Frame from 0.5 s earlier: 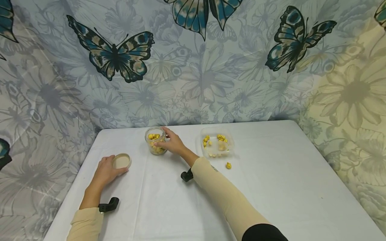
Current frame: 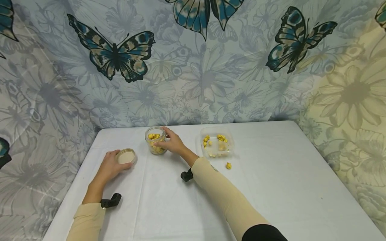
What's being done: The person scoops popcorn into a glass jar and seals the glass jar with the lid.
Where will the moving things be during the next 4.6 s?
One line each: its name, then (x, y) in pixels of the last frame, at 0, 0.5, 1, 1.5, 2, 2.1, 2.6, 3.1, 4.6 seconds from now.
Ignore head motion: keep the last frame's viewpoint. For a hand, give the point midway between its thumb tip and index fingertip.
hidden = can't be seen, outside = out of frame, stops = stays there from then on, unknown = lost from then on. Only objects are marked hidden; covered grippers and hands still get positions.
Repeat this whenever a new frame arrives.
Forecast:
round beige jar lid: (126, 157) (134, 148) (136, 144) (136, 141) (137, 134) (138, 132) (152, 128) (157, 131) (156, 133)
left hand: (129, 157) (138, 148) (139, 144) (140, 140) (143, 131) (145, 130) (158, 126) (164, 130) (165, 133)

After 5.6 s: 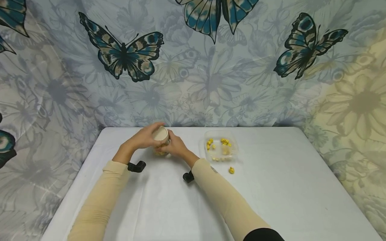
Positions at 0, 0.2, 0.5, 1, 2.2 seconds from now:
left hand: (169, 133) (168, 132) (167, 131) (164, 134) (161, 136)

